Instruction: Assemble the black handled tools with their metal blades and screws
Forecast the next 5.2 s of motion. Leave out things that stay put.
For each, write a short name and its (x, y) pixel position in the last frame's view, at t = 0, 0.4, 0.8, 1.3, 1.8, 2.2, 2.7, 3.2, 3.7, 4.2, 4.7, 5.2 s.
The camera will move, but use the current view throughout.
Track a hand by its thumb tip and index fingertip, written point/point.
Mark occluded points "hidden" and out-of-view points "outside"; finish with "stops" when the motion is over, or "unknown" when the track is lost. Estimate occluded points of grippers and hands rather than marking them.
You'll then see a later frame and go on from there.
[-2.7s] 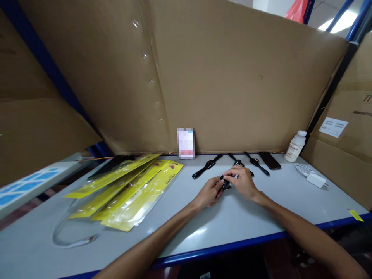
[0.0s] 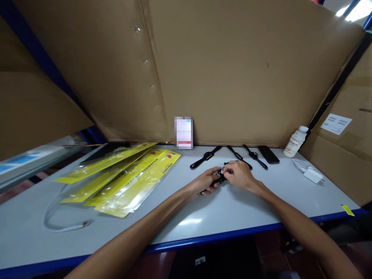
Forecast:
black two-handled spokeshave: (221, 174) (224, 174) (223, 177) (222, 177) (222, 177) (222, 178) (222, 177) (222, 176) (216, 160) stops
left hand: (223, 176)/(225, 173) (222, 176)/(227, 174) (222, 177)/(228, 175) (221, 177)/(227, 176) (221, 177)/(227, 174) (223, 178)/(227, 175) (222, 178)/(227, 175) (222, 176)/(226, 171) (216, 165)/(216, 158) (216, 162)/(213, 156) (219, 163)/(217, 165) (218, 162)/(217, 164)
right hand: (227, 172)/(223, 175) (230, 170)/(222, 172) (227, 173)/(217, 174) (228, 172)/(218, 173) (228, 172)/(219, 173) (227, 173)/(219, 176) (228, 173)/(219, 174) (229, 172)/(222, 173) (227, 166)/(222, 162) (209, 179)/(212, 182) (213, 180)/(218, 180) (213, 181)/(219, 182)

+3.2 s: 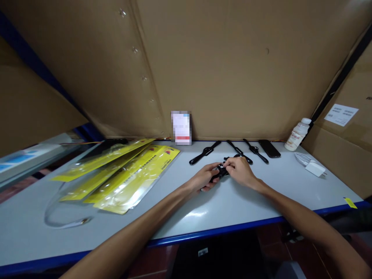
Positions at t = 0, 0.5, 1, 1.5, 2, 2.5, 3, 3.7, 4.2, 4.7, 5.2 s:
black two-handled spokeshave: (221, 170) (215, 155) (214, 154) (215, 154) (216, 154) (213, 156) (212, 157) (238, 140) (254, 151) (253, 151) (250, 150)
left hand: (221, 171)/(226, 165) (215, 159)/(216, 153) (215, 157)/(212, 151) (219, 158)/(216, 160) (217, 157)/(216, 159) (217, 161)/(214, 152) (215, 163)/(212, 159) (205, 150)/(205, 147) (199, 155)/(201, 155) (199, 155)/(201, 156) (197, 160)/(197, 159)
right hand: (229, 167)/(222, 168) (227, 160)/(222, 157) (209, 174)/(212, 177) (213, 175)/(217, 175) (213, 176)/(218, 177) (215, 176)/(219, 177) (218, 177)/(216, 177) (240, 153)/(244, 155) (256, 161)/(262, 163) (257, 153)/(259, 156) (238, 158)/(239, 161)

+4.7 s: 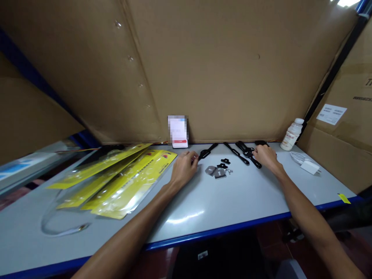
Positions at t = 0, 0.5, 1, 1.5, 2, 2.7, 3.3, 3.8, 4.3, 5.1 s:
black two-handled spokeshave: (204, 153) (200, 155) (195, 157) (171, 148) (173, 146) (197, 150) (211, 152) (209, 153) (203, 154) (210, 153)
flat metal blade: (210, 170) (210, 170) (210, 170) (211, 169) (209, 172) (215, 156) (209, 156) stops
left hand: (196, 158)/(199, 158) (194, 163)/(194, 162) (200, 162)/(198, 165) (196, 151)/(196, 155) (202, 153)/(204, 153) (209, 154)/(207, 162) (212, 157)/(209, 165) (212, 158)/(209, 165) (209, 160)/(206, 166) (209, 160)/(208, 166)
right hand: (254, 153)/(255, 157) (235, 160)/(236, 162) (228, 163)/(227, 165) (213, 170)/(217, 166) (209, 175)/(211, 165) (214, 153)/(217, 155) (214, 155)/(216, 158) (218, 153)/(218, 159) (233, 170)/(234, 167) (236, 163)/(235, 168)

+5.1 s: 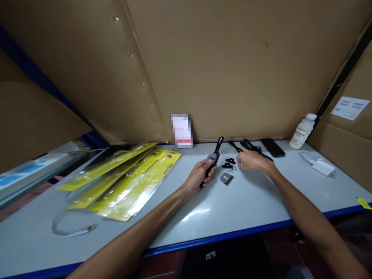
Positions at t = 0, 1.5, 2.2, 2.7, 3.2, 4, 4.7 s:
black two-handled spokeshave: (213, 158) (214, 162) (219, 166) (220, 162) (218, 160) stops
small black clamp plate: (227, 165) hidden (221, 164) (221, 161) (218, 159) (216, 157) (216, 157)
left hand: (215, 160)/(213, 166) (213, 161)/(213, 167) (220, 161)/(216, 174) (222, 166)/(216, 171) (218, 162)/(216, 168) (219, 158)/(215, 167) (219, 158)/(216, 169)
right hand: (243, 163)/(241, 168) (220, 161)/(215, 161) (224, 160)/(217, 163) (224, 156)/(219, 156) (221, 159)/(222, 162) (219, 162)/(220, 165) (219, 162)/(219, 164)

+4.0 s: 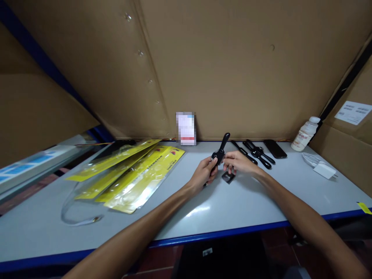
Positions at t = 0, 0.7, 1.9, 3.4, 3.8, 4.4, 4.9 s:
black two-handled spokeshave: (219, 156) (219, 156) (220, 156) (216, 154) (214, 153) (215, 156) (223, 165)
small black clamp plate: (219, 156) (219, 156) (219, 156) (215, 154) (213, 153) (214, 156) (222, 163)
left hand: (222, 157)/(217, 166) (222, 157)/(219, 167) (222, 157)/(218, 165) (217, 154)/(214, 161) (215, 154)/(214, 161) (218, 156)/(215, 164) (226, 165)/(221, 171)

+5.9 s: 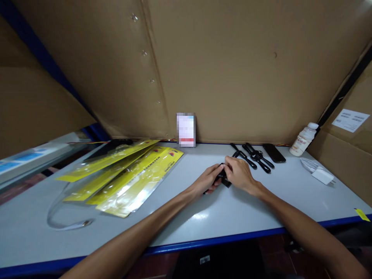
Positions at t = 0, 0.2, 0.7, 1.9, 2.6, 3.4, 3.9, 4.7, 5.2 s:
black two-handled spokeshave: (223, 172) (221, 172) (220, 172) (221, 174) (223, 172) (222, 174) (222, 174) (222, 169) (224, 158)
left hand: (226, 165)/(224, 173) (224, 164)/(224, 173) (223, 164)/(223, 172) (223, 171)/(225, 173) (221, 172)/(228, 167) (222, 172)/(229, 168) (223, 173)/(229, 169) (225, 170)/(227, 166) (221, 169)/(223, 156)
right hand: (225, 165)/(226, 169) (224, 165)/(225, 169) (223, 166)/(220, 166) (222, 166)/(220, 170) (225, 164)/(224, 169) (223, 168)/(221, 176) (224, 168)/(221, 175) (225, 167)/(223, 173) (224, 162)/(225, 171)

